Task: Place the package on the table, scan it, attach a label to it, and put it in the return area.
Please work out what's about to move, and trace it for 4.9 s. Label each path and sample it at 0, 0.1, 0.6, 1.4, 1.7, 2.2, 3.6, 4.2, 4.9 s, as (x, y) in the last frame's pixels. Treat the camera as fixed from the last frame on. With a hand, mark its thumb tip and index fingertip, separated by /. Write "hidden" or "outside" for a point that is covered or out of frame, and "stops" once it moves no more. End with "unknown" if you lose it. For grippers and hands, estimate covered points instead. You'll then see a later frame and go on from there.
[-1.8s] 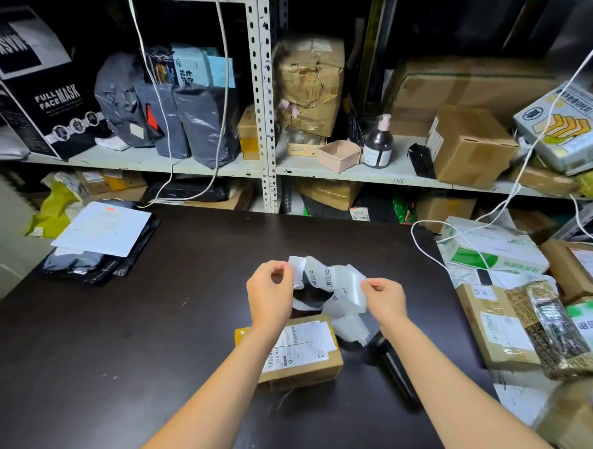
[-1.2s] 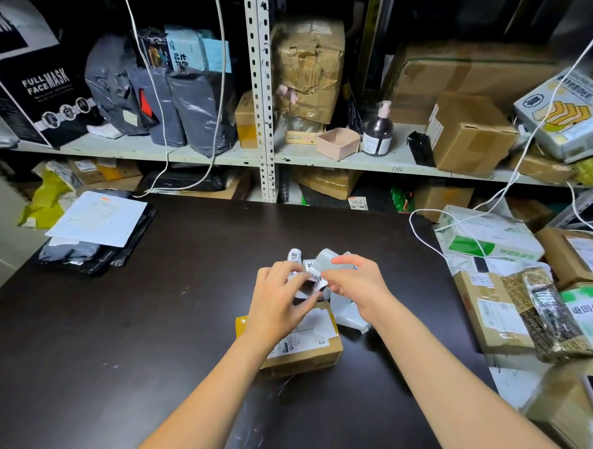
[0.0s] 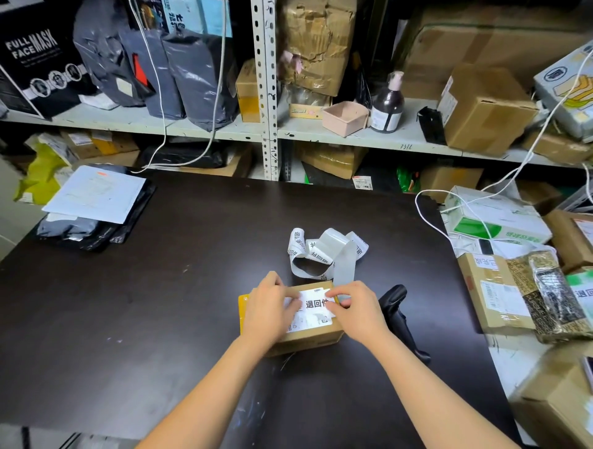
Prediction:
brown cardboard box with yellow tape: (295, 319) (294, 320) (272, 326) outside outside outside outside outside outside
white return sticker: (315, 303) (317, 302) (302, 308) outside outside outside outside outside outside
left hand: (301, 298)/(300, 293) (286, 296)/(280, 287) (247, 310)/(235, 307) outside unknown
right hand: (328, 301)/(326, 296) (329, 300)/(331, 290) (309, 310)/(314, 299) outside outside outside outside outside outside

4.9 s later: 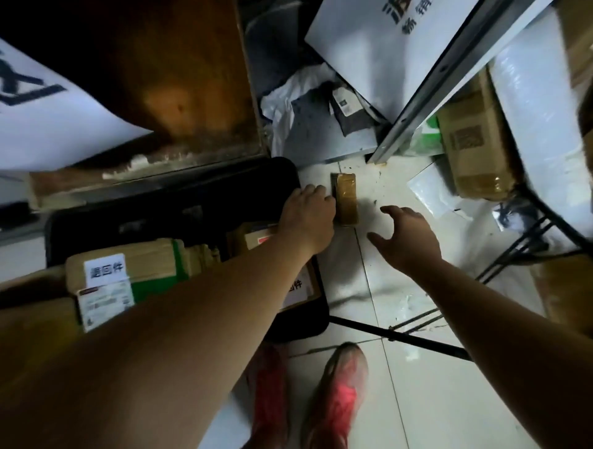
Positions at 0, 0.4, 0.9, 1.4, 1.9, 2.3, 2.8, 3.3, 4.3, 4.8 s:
small tape-wrapped brown parcel: (346, 199) (351, 194) (383, 202) (198, 282) (74, 348) (127, 311) (119, 309) (99, 314) hidden hidden
left hand: (330, 218)/(327, 206) (344, 211)/(339, 209) (370, 223)/(374, 212) (222, 308)/(215, 300) (28, 361)/(44, 313) (114, 318)/(110, 295) (107, 316)/(100, 297) (99, 331)/(69, 305) unknown
right hand: (368, 235)/(383, 208) (346, 217)/(353, 209) (378, 224)/(377, 211) (229, 374)/(228, 299) (106, 380)/(105, 370) (140, 333)/(150, 313) (128, 327)/(155, 300) (123, 336)/(151, 302) unknown

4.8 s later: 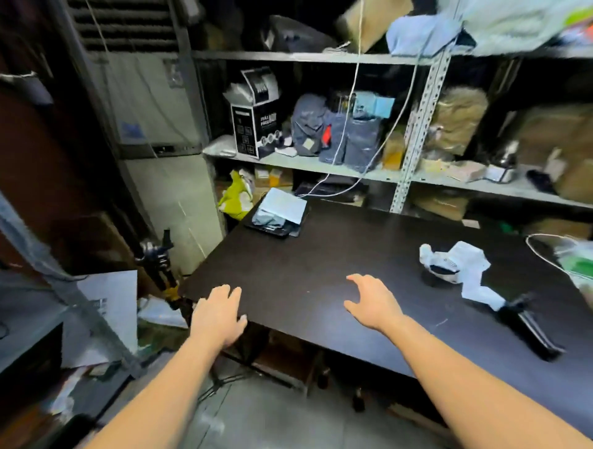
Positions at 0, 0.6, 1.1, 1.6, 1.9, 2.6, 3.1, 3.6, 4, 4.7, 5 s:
white padded mailer: (283, 206) (283, 206) (283, 205) (293, 208) (326, 212) (428, 293) (430, 317) (413, 302) (410, 297) (408, 299) (408, 305)
black handheld barcode scanner: (528, 326) (528, 326) (528, 326) (528, 326) (528, 326) (528, 326) (524, 312) (516, 293) (479, 282) (493, 279) (521, 280)
left hand: (247, 311)/(237, 282) (283, 251)/(274, 239) (267, 206)/(257, 203) (276, 204)/(275, 200) (308, 213)/(304, 208) (415, 293)/(406, 287) (419, 320)/(408, 313) (401, 303)/(393, 298) (397, 293)/(392, 289) (393, 295)/(388, 292) (387, 296)/(382, 294)
right hand: (347, 301)/(349, 276) (344, 253)/(344, 239) (295, 217)/(302, 216) (303, 219)/(306, 218) (337, 222)/(342, 219) (457, 315)/(462, 310) (531, 322)/(538, 312) (516, 302)/(523, 303) (476, 292)/(492, 298) (486, 296)/(496, 301) (511, 304)/(516, 300)

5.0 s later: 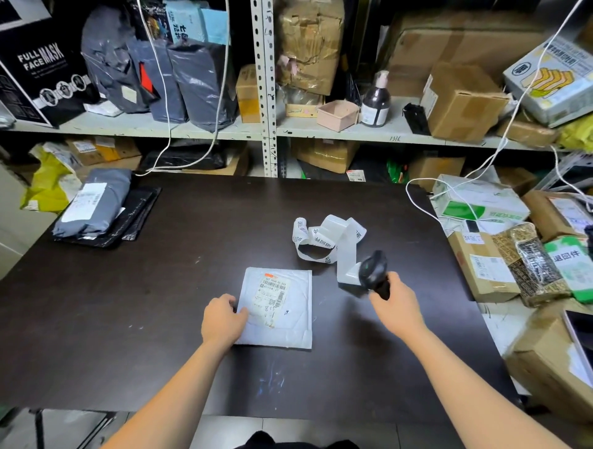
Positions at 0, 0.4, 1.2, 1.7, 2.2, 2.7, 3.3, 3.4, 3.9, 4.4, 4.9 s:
strip of white return labels: (333, 241) (333, 241) (326, 242) (322, 240) (330, 246) (333, 256) (331, 264) (331, 269) (335, 270) (332, 271) (341, 264)
black handheld barcode scanner: (376, 275) (402, 295) (405, 297) stops
white return sticker: hidden hidden hidden hidden hidden hidden (326, 255) (326, 253) (332, 256) (332, 253) (312, 234)
left hand: (242, 310)/(238, 307) (275, 298)/(274, 290) (267, 305)/(271, 300) (314, 253)/(311, 251) (328, 244)/(329, 246) (328, 258)/(331, 250) (333, 265)/(327, 247) (326, 262)/(324, 250) (335, 268)/(340, 261) (330, 257)/(338, 257) (304, 233)/(312, 241)
right hand: (373, 294)/(379, 288) (393, 306)/(409, 299) (322, 227)/(313, 213) (323, 235)/(327, 224) (344, 246)/(351, 237) (323, 259)/(331, 256) (325, 257)/(324, 260) (328, 258)/(327, 257) (333, 261)/(325, 263) (335, 257)/(327, 260) (372, 265)/(374, 276)

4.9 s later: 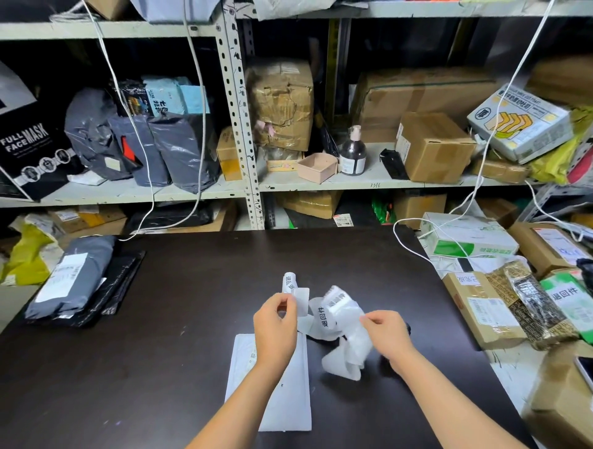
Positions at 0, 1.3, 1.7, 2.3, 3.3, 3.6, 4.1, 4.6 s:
white padded mailer: (269, 382) (269, 382) (269, 382) (269, 382) (251, 400) outside outside hidden
white return sticker: (299, 301) (283, 361) (274, 398) (264, 383) (243, 406) outside outside hidden
left hand: (291, 300)/(300, 308) (273, 360)/(273, 360) (268, 401)/(262, 389) (254, 381)/(257, 374) (223, 409)/(222, 387) outside/(161, 448) outside unknown
right hand: (367, 324)/(370, 337) (290, 361)/(295, 343) (284, 401)/(290, 384) (268, 386)/(266, 384) (268, 401)/(273, 375) (226, 448)/(228, 410) outside unknown

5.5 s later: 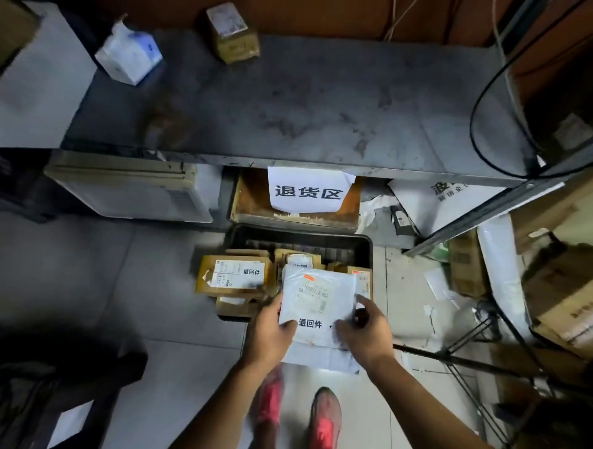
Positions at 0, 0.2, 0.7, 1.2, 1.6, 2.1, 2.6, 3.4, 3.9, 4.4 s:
white padded mailer: (318, 317) (318, 288) (361, 287) (346, 287) (348, 285) (383, 281) hidden hidden hidden hidden
white return sticker: (310, 324) (311, 294) (355, 290) (341, 291) (342, 291) hidden hidden hidden hidden hidden
left hand: (294, 322)/(295, 290) (298, 294)/(296, 268) (346, 290)/(339, 268) (338, 294)/(326, 277) (351, 294)/(335, 276) (380, 270)/(380, 237) outside unknown
right hand: (340, 325)/(350, 299) (334, 293)/(343, 275) (373, 288)/(384, 276) (355, 290)/(365, 278) (362, 297)/(373, 280) (430, 291)/(443, 264) outside unknown

